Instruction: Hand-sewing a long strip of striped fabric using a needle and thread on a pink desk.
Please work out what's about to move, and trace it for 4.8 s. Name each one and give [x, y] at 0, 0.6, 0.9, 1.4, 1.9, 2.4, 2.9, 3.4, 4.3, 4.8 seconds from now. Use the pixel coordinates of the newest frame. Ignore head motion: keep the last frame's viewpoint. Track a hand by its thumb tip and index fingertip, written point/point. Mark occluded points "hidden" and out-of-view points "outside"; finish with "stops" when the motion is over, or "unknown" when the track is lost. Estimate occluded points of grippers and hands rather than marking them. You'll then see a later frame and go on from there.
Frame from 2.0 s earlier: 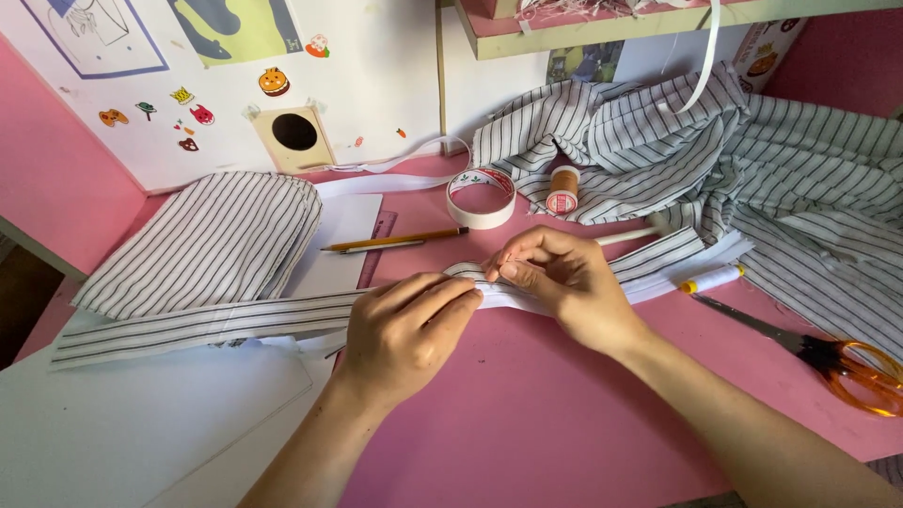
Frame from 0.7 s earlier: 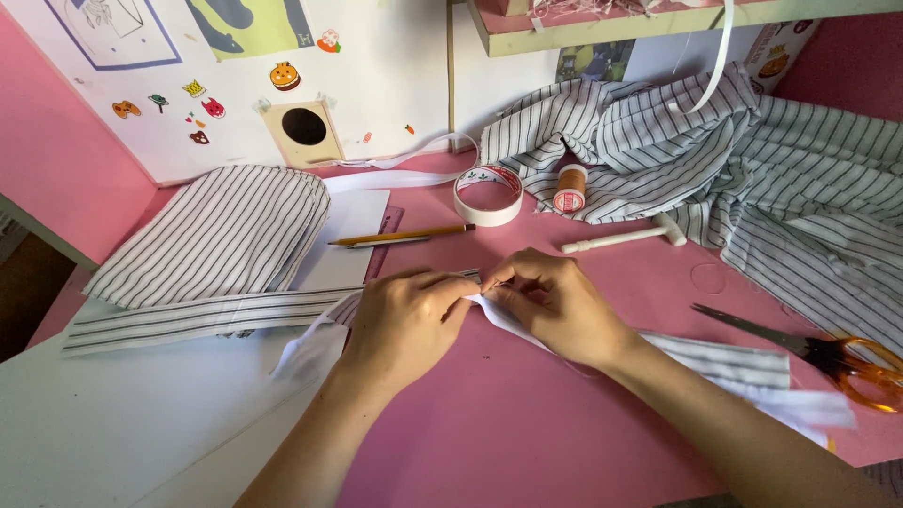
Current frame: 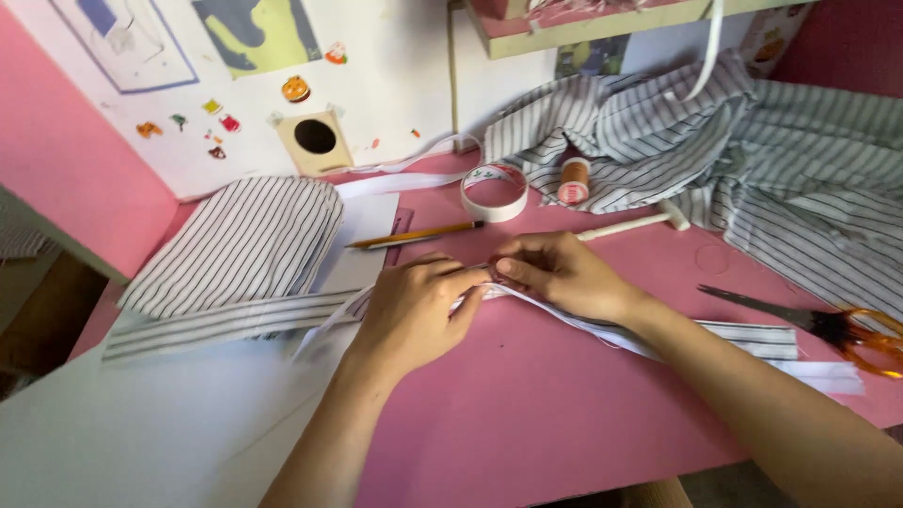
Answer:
striped fabric strip with white zipper: [515, 294] [513, 254] [514, 258] [476, 265] [468, 283] [489, 287] [478, 252] [489, 249] [483, 275] [482, 271]
sewing needle with thread: [483, 267] hidden hidden hidden hidden hidden hidden hidden [484, 255] [513, 230]
white thread spool with yellow core: [717, 253] [717, 253] [724, 316] [539, 200] stops
left hand: [476, 290]/[489, 284] [433, 246]/[436, 239] [432, 251]/[440, 245] [442, 270]/[432, 287] [464, 265]/[470, 273] [475, 272]/[444, 300] [437, 264]/[436, 257] [430, 266]/[442, 259] [462, 278]/[462, 272] [456, 275]/[466, 262]
right hand: [498, 265]/[489, 270] [686, 300]/[673, 274] [714, 335]/[703, 320] [538, 172]/[547, 161] [475, 261]/[463, 252] [498, 251]/[495, 260] [573, 216]/[558, 190] [618, 173]/[604, 164] [499, 253]/[486, 255] [528, 229]/[511, 221]

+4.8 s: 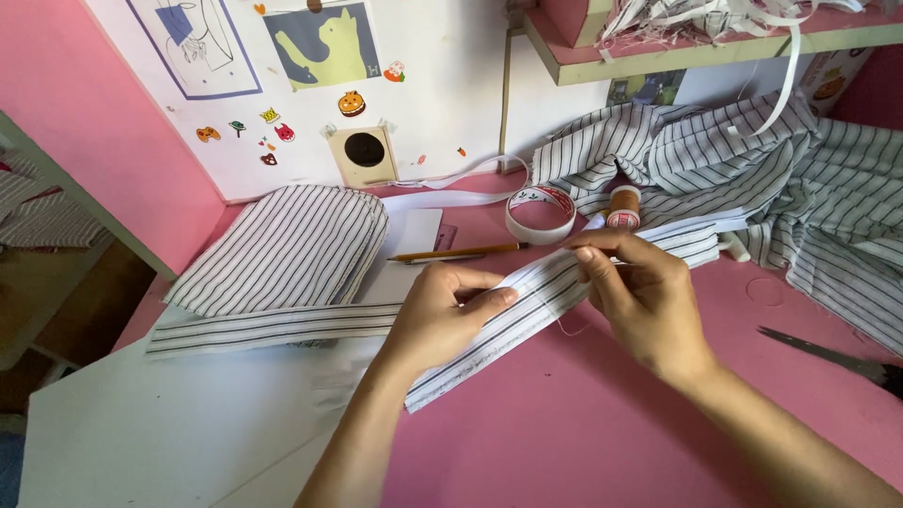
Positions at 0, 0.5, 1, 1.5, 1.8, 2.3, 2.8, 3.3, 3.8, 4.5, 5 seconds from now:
sewing needle with thread: [571, 254] [526, 289] [523, 286] [523, 286] [520, 286] [520, 287] [524, 293] [524, 295] [521, 297] [517, 303] [516, 302]
left hand: [509, 296]/[519, 283] [508, 293]/[511, 278] [509, 290]/[514, 279] [510, 287]/[517, 277] [512, 289]/[520, 281] [511, 287]/[518, 279] [504, 296]/[512, 288] [512, 303]/[509, 283] [503, 307]/[494, 293] stops
right hand: [588, 253]/[571, 244] [542, 296]/[540, 296] [549, 295]/[532, 285] [549, 301]/[529, 284] [548, 304]/[528, 286] [546, 302]/[528, 286] [546, 299]/[531, 295] [547, 293]/[532, 293] [542, 294]/[527, 295] [539, 302]/[522, 298] [538, 294]/[518, 294]

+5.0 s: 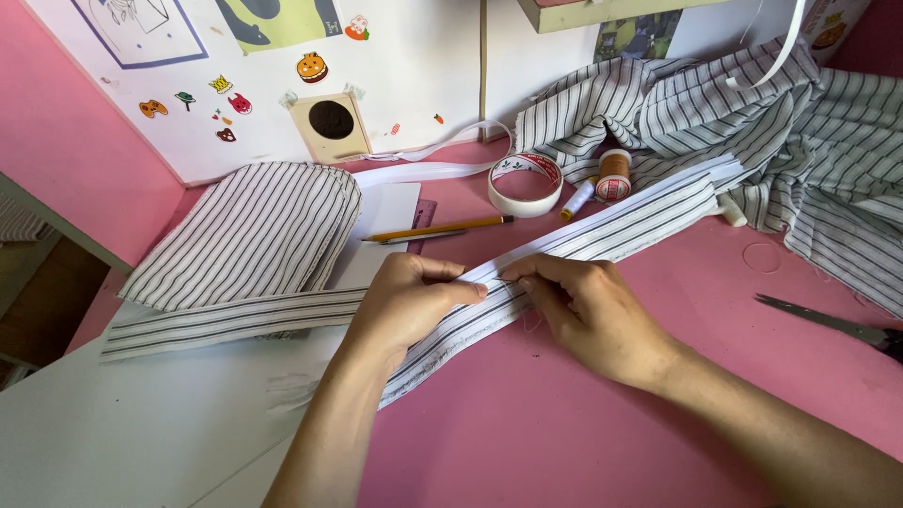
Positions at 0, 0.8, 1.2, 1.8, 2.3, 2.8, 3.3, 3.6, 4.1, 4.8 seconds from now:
striped fabric strip with white zipper: [515, 262] [515, 263] [516, 266] [535, 258] [538, 249] [675, 260] [542, 302] [547, 318] [504, 312] [507, 310]
sewing needle with thread: [499, 282] [500, 283] [500, 286] [515, 282] [517, 244] [510, 235] [864, 26] [864, 49] [506, 290] [502, 295]
left hand: [481, 288]/[475, 277] [478, 290]/[474, 277] [481, 294]/[478, 276] [505, 303]/[513, 285] [497, 270]/[519, 263] [490, 259]/[507, 260] [487, 300]/[501, 278] [504, 318]/[511, 296] [489, 308]/[476, 293] [485, 311]/[473, 296]
right hand: [523, 272]/[502, 273] [526, 276]/[506, 277] [524, 279]/[508, 280] [528, 289]/[515, 287] [521, 267]/[507, 280] [513, 247]/[503, 252] outside/[868, 25] [902, 60]/[881, 35] [517, 308]/[510, 307] [515, 308]/[516, 309]

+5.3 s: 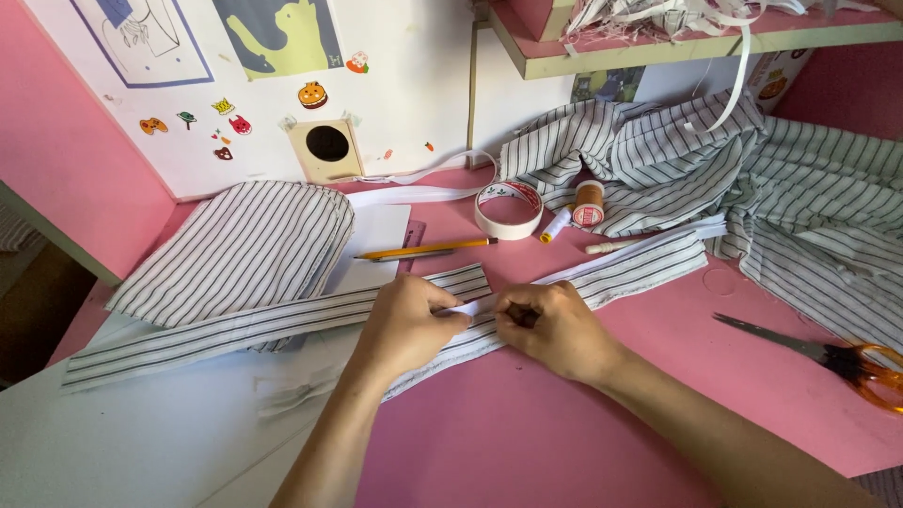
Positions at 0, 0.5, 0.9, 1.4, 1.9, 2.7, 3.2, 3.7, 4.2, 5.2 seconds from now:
striped fabric strip with white zipper: [488, 325] [507, 297] [496, 299] [521, 287] [523, 286] [523, 292] [526, 297] [530, 293] [520, 314] [531, 336]
sewing needle with thread: [487, 312] [490, 303] [502, 282] [525, 274] [519, 282] [512, 286] [509, 284] [517, 281] [508, 283] [515, 297]
left hand: [462, 327]/[461, 313] [471, 320]/[474, 336] [483, 307]/[468, 291] [483, 301]/[489, 323] [497, 294]/[501, 298] [496, 291]/[504, 298] [495, 289]/[505, 300] [497, 289]/[507, 299] [485, 316]/[494, 309] [501, 327]/[502, 324]
right hand: [496, 321]/[499, 323] [495, 317]/[498, 320] [513, 284]/[506, 287] [533, 265]/[529, 266] [532, 273]/[521, 271] [524, 274]/[515, 278] [523, 282]/[513, 282] [534, 269]/[519, 276] [516, 285]/[505, 288] [526, 291]/[505, 305]

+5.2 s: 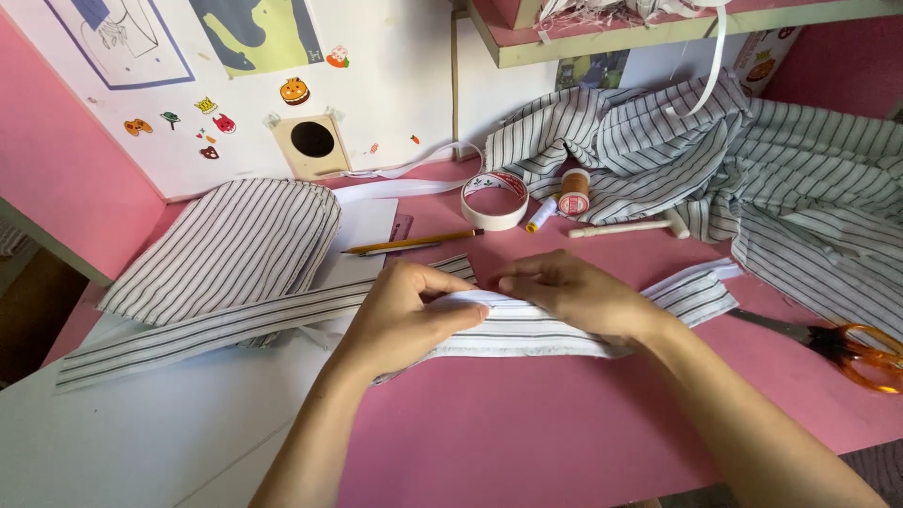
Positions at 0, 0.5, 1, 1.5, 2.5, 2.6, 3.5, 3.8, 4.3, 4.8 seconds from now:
striped fabric strip with white zipper: [511, 325] [520, 335] [518, 309] [524, 306] [512, 316] [509, 317] [492, 326] [490, 324] [500, 316] [503, 316]
sewing needle with thread: [495, 286] [507, 299] [502, 274] [511, 261] [493, 288] [492, 289] [478, 306] [475, 305] [481, 288] [483, 290]
left hand: [480, 317]/[481, 313] [484, 325]/[496, 320] [479, 314]/[489, 304] [486, 309]/[490, 297] [477, 311]/[476, 300] [480, 309]/[479, 299] [468, 322]/[466, 311] [467, 322]/[465, 307] [466, 314]/[459, 294] [468, 310]/[463, 293]
right hand: [506, 280]/[486, 295] [508, 310]/[494, 318] [503, 274]/[498, 281] [518, 240]/[518, 244] [507, 274]/[498, 274] [504, 278]/[495, 275] [491, 299]/[498, 310] [487, 300]/[493, 311] [492, 288]/[493, 296] [495, 289]/[496, 296]

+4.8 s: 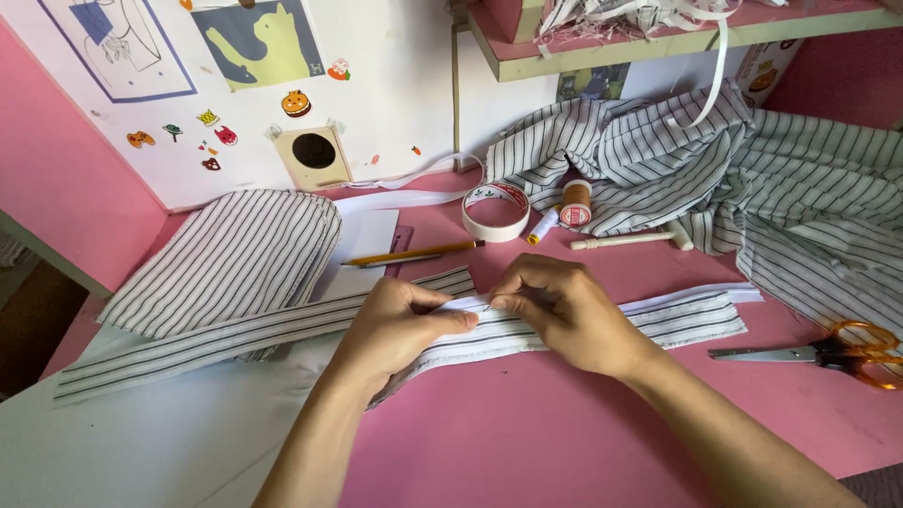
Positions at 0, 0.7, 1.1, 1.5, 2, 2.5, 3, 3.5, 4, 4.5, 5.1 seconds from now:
striped fabric strip with white zipper: [505, 330] [521, 302] [522, 299] [520, 299] [508, 311] [515, 325] [512, 330] [507, 311] [501, 287] [497, 294] [482, 307]
sewing needle with thread: [485, 303] [514, 292] [515, 292] [512, 292] [497, 302] [503, 297] [495, 302] [630, 230] [775, 153] [642, 222] [490, 301]
left hand: [470, 324]/[465, 306] [473, 316]/[495, 311] [488, 311]/[495, 314] [489, 309]/[498, 309] [481, 315]/[491, 321] [489, 328]/[495, 314] [493, 322]/[498, 308] [482, 317]/[477, 303] [440, 301]/[431, 292] [451, 302]/[448, 289] [460, 308]/[461, 292]
right hand: [498, 303]/[499, 310] [519, 264]/[516, 272] [527, 270]/[532, 280] [527, 269]/[530, 279] [503, 295]/[506, 303] [512, 289]/[507, 318] [506, 295]/[510, 333] [521, 269]/[509, 272] [792, 149]/[782, 156] [618, 197]/[601, 191] [497, 312]/[498, 315]

